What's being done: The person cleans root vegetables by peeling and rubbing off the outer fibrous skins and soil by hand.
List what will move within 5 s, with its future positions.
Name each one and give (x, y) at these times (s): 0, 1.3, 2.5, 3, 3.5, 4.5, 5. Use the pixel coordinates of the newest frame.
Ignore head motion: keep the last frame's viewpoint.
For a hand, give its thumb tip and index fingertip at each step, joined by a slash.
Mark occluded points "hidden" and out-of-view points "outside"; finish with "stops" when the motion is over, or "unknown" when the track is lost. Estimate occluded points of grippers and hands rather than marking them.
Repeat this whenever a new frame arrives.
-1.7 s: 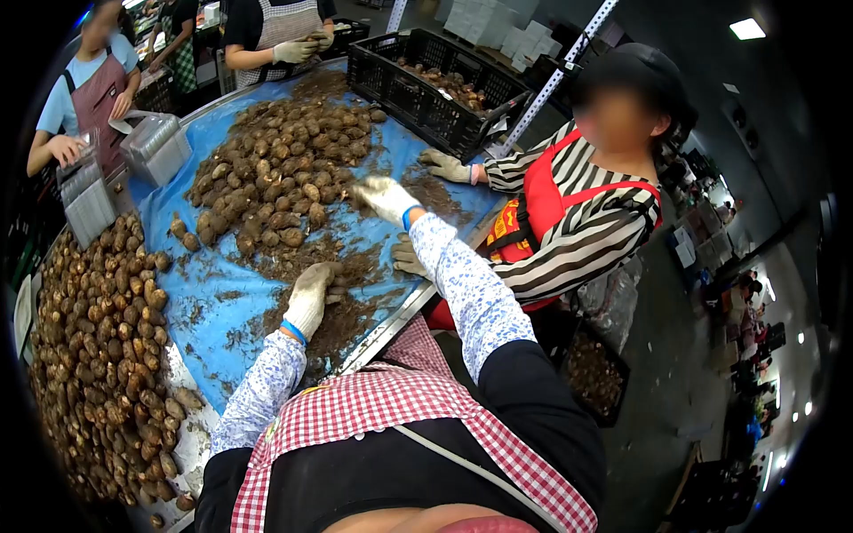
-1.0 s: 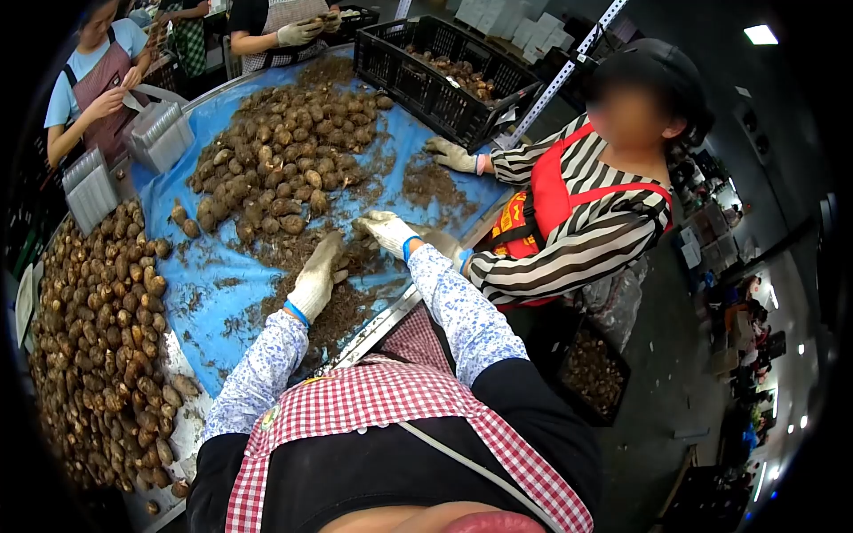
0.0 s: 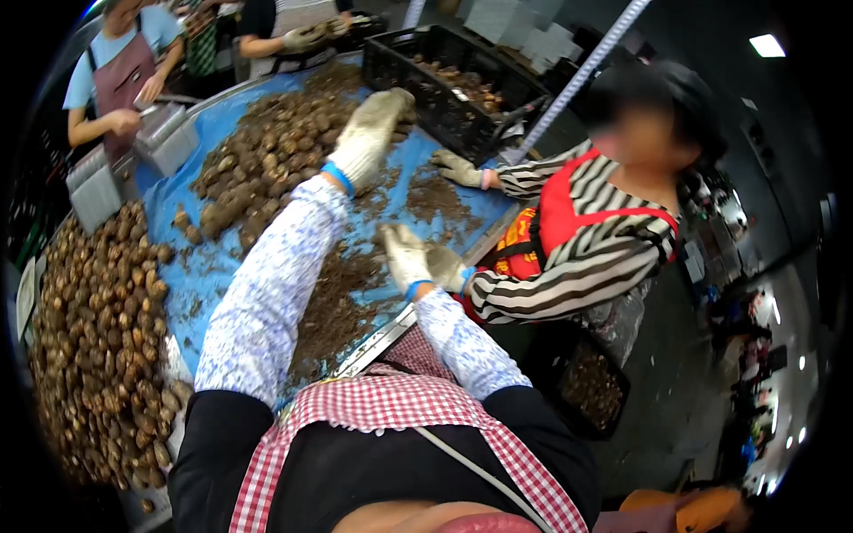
brown oval taro root: hidden hidden hidden hidden (317, 208) (277, 248) (259, 259)
left hand: (400, 100)/(409, 109) (235, 341)/(254, 343) (198, 364)/(207, 358) (157, 332)/(161, 322) (198, 292)/(209, 282) (247, 250)/(265, 253) (228, 260)/(248, 249)
right hand: (384, 227)/(380, 229) (357, 224)/(355, 227) (396, 99)/(388, 104) (341, 156)/(340, 160) (313, 216)/(324, 203) (275, 262)/(268, 249) (268, 267)/(270, 267)

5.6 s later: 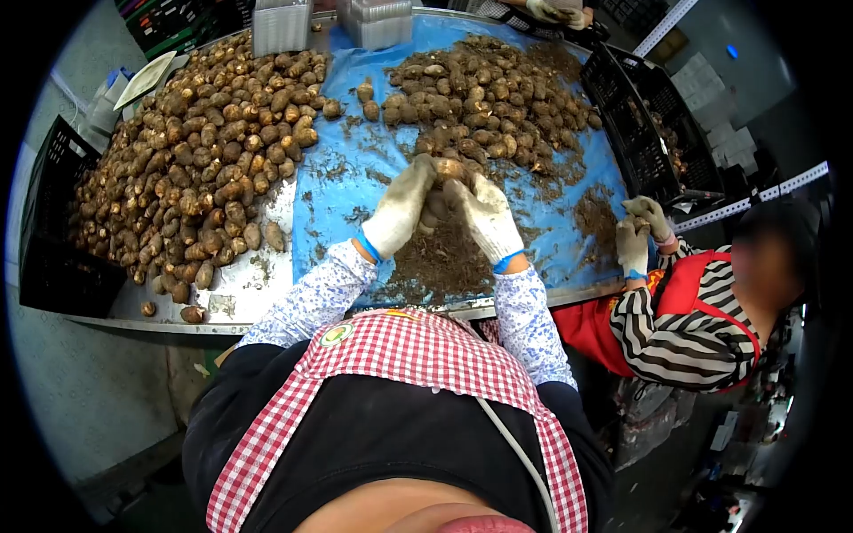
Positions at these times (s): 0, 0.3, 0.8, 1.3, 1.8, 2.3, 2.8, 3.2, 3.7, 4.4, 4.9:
brown oval taro root: (448, 169) (446, 164) (450, 175) (457, 172) (434, 166) (457, 187) (449, 175) (465, 201) (467, 199) (466, 192) (446, 188)
left hand: (423, 159)/(443, 180) (421, 166)/(437, 176) (429, 168)/(451, 181) (435, 159)/(460, 157) (411, 158)/(441, 167) (450, 179)/(452, 174) (424, 161)/(453, 157) (461, 193)/(470, 179) (465, 191)/(470, 177) (455, 186)/(452, 180) (432, 173)/(461, 176)
right hand: (457, 182)/(456, 180) (461, 186)/(468, 184) (461, 174)/(463, 159) (467, 180)/(470, 181) (487, 200)/(485, 186) (443, 202)/(457, 200) (485, 184)/(489, 172) (478, 177)/(481, 177) (471, 201)/(473, 185) (463, 199)/(477, 189) (483, 199)/(484, 186)

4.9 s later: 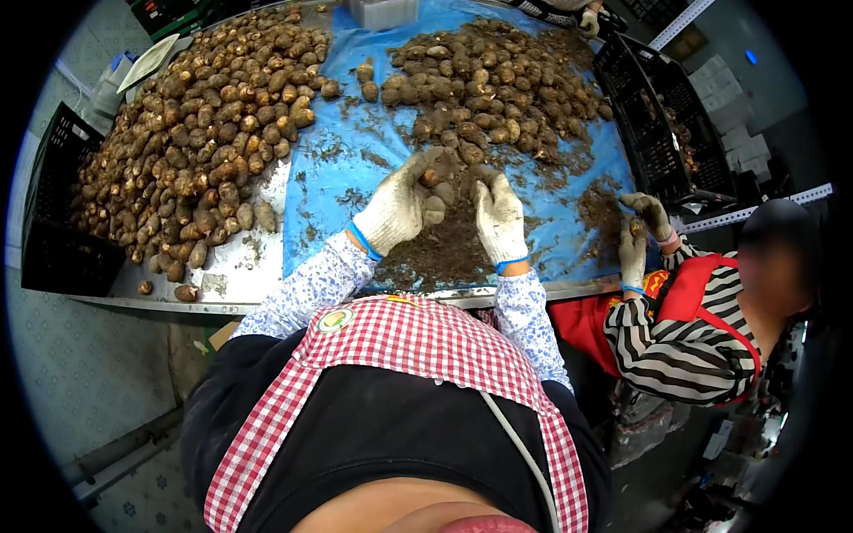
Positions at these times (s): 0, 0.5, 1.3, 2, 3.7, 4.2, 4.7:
brown oval taro root: (436, 172) (446, 185) (441, 185) hidden (224, 58) hidden hidden
soil-covered hairy taro root: hidden hidden hidden hidden (427, 100) (417, 126) (458, 162)
left hand: (421, 156)/(452, 160) (443, 168)/(455, 163) (430, 153)/(450, 169) (431, 166)/(426, 153) (216, 71)/(236, 54) (403, 109)/(423, 124) (443, 151)/(442, 126)
right hand: (476, 184)/(478, 171) (467, 173)/(464, 157) (455, 180)/(455, 152) (452, 171)/(447, 156) (415, 120)/(424, 102) (414, 126)/(422, 110) (450, 160)/(451, 147)

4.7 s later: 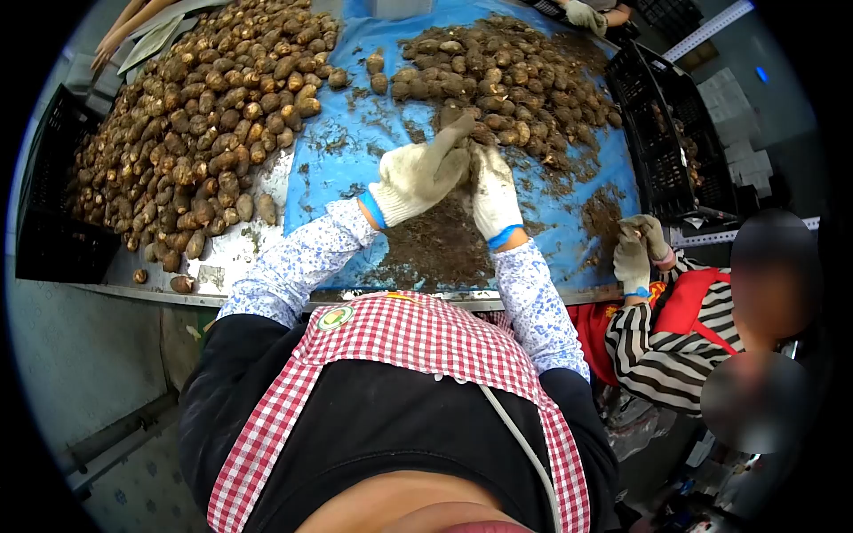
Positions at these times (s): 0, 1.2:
left hand: (458, 153)/(457, 127) (448, 153)/(468, 159)
right hand: (463, 162)/(464, 149) (476, 187)/(474, 178)

